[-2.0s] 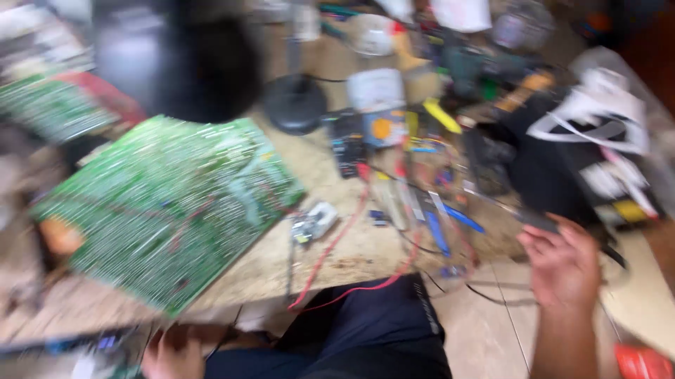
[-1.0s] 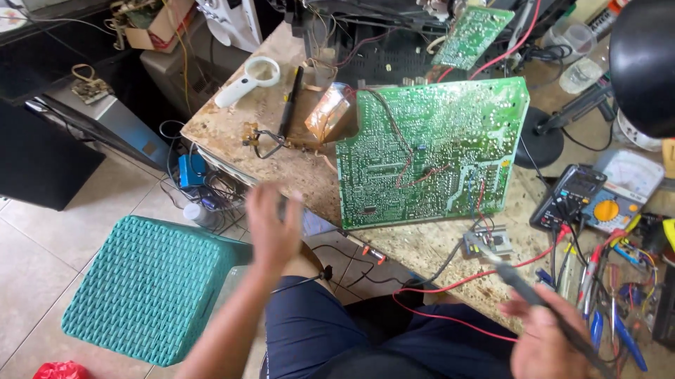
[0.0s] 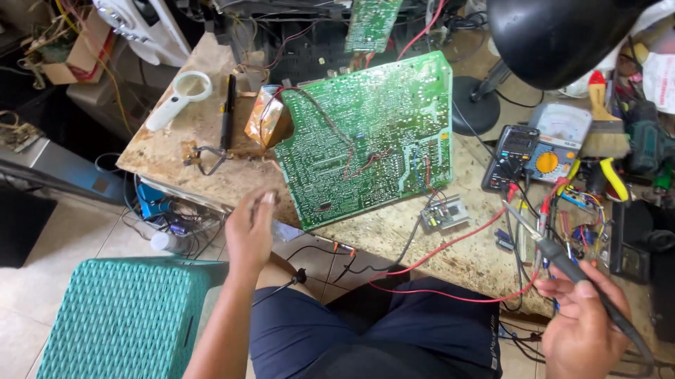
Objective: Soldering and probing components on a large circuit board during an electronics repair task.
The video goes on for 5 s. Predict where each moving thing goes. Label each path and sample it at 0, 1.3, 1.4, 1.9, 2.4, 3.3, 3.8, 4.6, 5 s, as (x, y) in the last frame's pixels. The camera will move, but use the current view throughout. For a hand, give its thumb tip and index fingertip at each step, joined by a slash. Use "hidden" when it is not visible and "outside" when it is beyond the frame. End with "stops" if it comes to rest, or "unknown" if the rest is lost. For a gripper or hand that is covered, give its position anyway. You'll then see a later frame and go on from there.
grey-handled soldering iron: (565, 264) (575, 263) (576, 261) (574, 258) (600, 264) (580, 262) (432, 243) (368, 208) (364, 206)
black and yellow desoldering pump: (228, 112) (228, 112) (228, 112) (228, 112) (228, 112) (232, 113) (180, 77) (207, 213) (183, 202)
left hand: (270, 198)/(270, 186) (255, 149)/(278, 140) (257, 148)/(277, 140) (262, 145)/(271, 142) (193, 120)/(192, 125) (236, 108)/(213, 106) (177, 77)/(182, 76) (175, 206)/(224, 222) (168, 206)/(202, 194)
right hand: (581, 288)/(584, 265) (590, 282)/(599, 263) (591, 282)/(601, 262) (597, 282)/(602, 260) (624, 290)/(630, 270) (594, 286)/(598, 263) (444, 258)/(443, 237) (379, 216)/(374, 199) (374, 215)/(372, 197)

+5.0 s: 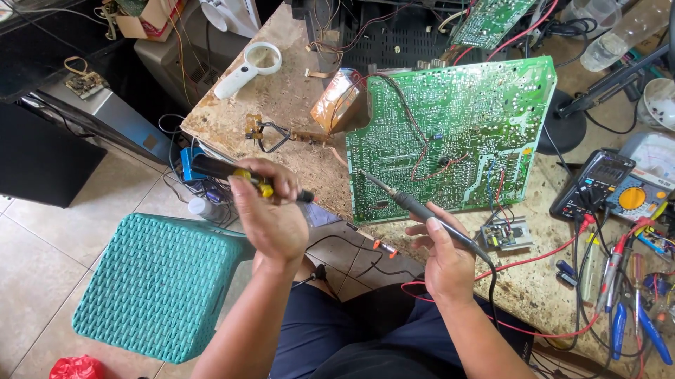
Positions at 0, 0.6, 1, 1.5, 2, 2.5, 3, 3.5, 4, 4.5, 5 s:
black and yellow desoldering pump: (251, 179) (279, 172) (283, 173) (288, 172) (293, 173) (303, 185) (296, 191) (273, 176) (292, 170) (302, 175) (291, 182)
left hand: (236, 181)/(269, 173) (286, 173)/(281, 155) (289, 173)/(285, 156) (295, 174)/(292, 158) (304, 174)/(300, 158) (318, 186)/(313, 169) (265, 198)/(319, 200) (270, 181)/(286, 162) (303, 170)/(299, 155) (308, 175)/(310, 163) (284, 174)/(315, 191)

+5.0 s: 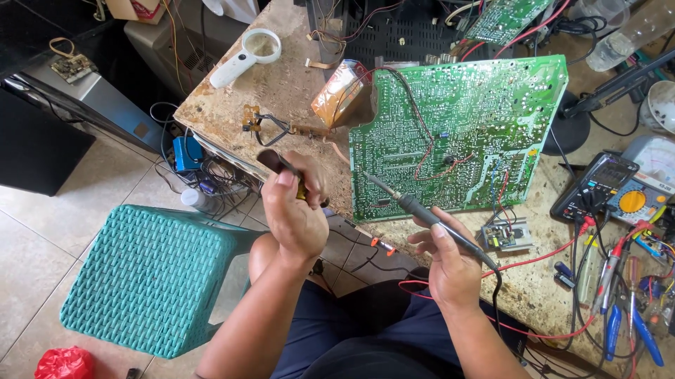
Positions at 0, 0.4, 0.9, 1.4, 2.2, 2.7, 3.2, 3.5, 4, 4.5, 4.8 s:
black and yellow desoldering pump: (293, 180) (284, 158) (260, 170) (268, 173) (277, 165) (283, 164) (288, 173) (279, 183) (284, 186) (281, 177) (283, 174)
left hand: (286, 172)/(318, 189) (293, 158)/(308, 155) (255, 174)/(275, 166) (282, 169)/(273, 159) (289, 160)/(283, 153) (295, 161)/(288, 152) (303, 169)/(301, 164) (294, 180)/(284, 168) (277, 182)/(303, 186) (297, 174)/(281, 160) (297, 173)/(283, 157)
right hand: (436, 230)/(435, 208) (430, 229)/(431, 208) (428, 231)/(428, 207) (418, 236)/(422, 212) (423, 231)/(424, 211) (421, 232)/(423, 211) (421, 231)/(424, 210) (429, 235)/(431, 213) (421, 237)/(423, 215) (428, 231)/(427, 210) (433, 226)/(430, 206)

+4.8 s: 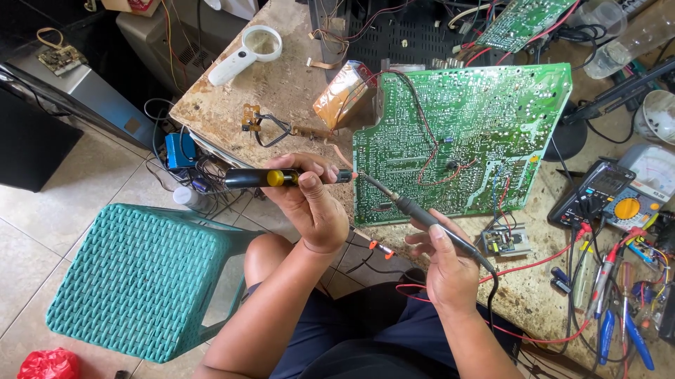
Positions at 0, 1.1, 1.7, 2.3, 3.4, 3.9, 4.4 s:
left hand: (303, 177)/(289, 160) (309, 173)/(298, 161) (303, 183)/(298, 167) (271, 177)/(298, 181) (299, 173)/(292, 159) (308, 179)/(307, 175) (243, 200)/(299, 196)

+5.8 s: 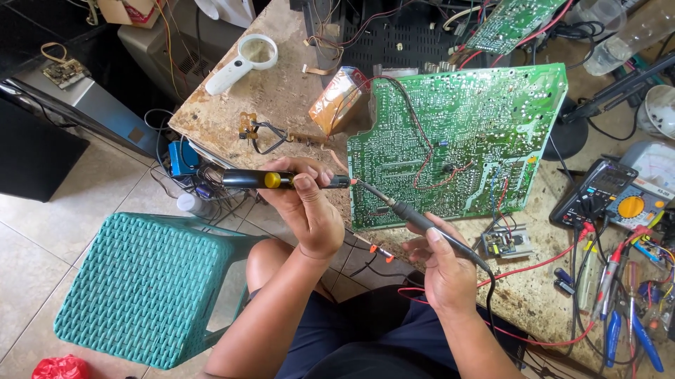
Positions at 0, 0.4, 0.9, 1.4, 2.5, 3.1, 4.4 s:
grey-handled soldering iron: (420, 220) (421, 221) (424, 219) (421, 219) (440, 221) (426, 207) (422, 201)
black and yellow desoldering pump: (287, 180) (296, 183) (288, 185) (273, 169) (256, 165) (269, 172) (281, 151)
left hand: (298, 178)/(288, 168) (299, 177)/(298, 175) (254, 161)/(297, 187) (255, 164)/(277, 159) (257, 156)/(247, 146) (263, 159)/(279, 152) (293, 147)/(280, 130)
right hand: (432, 235)/(427, 215) (434, 236)/(429, 215) (436, 235)/(434, 213) (432, 234)/(429, 213) (452, 239)/(448, 216) (435, 225)/(434, 201) (433, 217)/(432, 193)

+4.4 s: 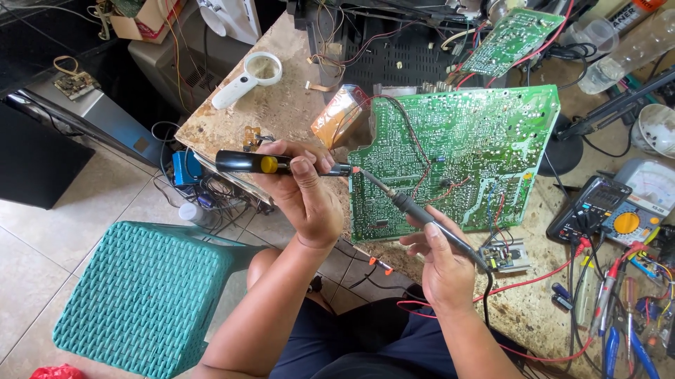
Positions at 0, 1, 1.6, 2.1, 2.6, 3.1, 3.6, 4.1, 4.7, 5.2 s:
grey-handled soldering iron: (420, 214) (422, 217) (419, 216) (420, 215) (433, 218) (423, 217) stops
black and yellow desoldering pump: (284, 165) (290, 191) (286, 175) (295, 173) (280, 189) (266, 182) (288, 166) (294, 170) (279, 184) (286, 172)
left hand: (295, 161)/(283, 145) (253, 187)/(307, 203) (303, 170)/(287, 161) (308, 169)/(298, 161) (293, 189)/(290, 181) (257, 185)/(281, 173) (305, 162)/(288, 150) (300, 165)/(294, 159) (266, 179)/(290, 180) (295, 167)/(283, 156)
right hand: (430, 230)/(429, 206) (432, 233)/(429, 211) (430, 231)/(427, 209) (431, 230)/(427, 209) (445, 234)/(442, 211) (432, 233)/(429, 211) stops

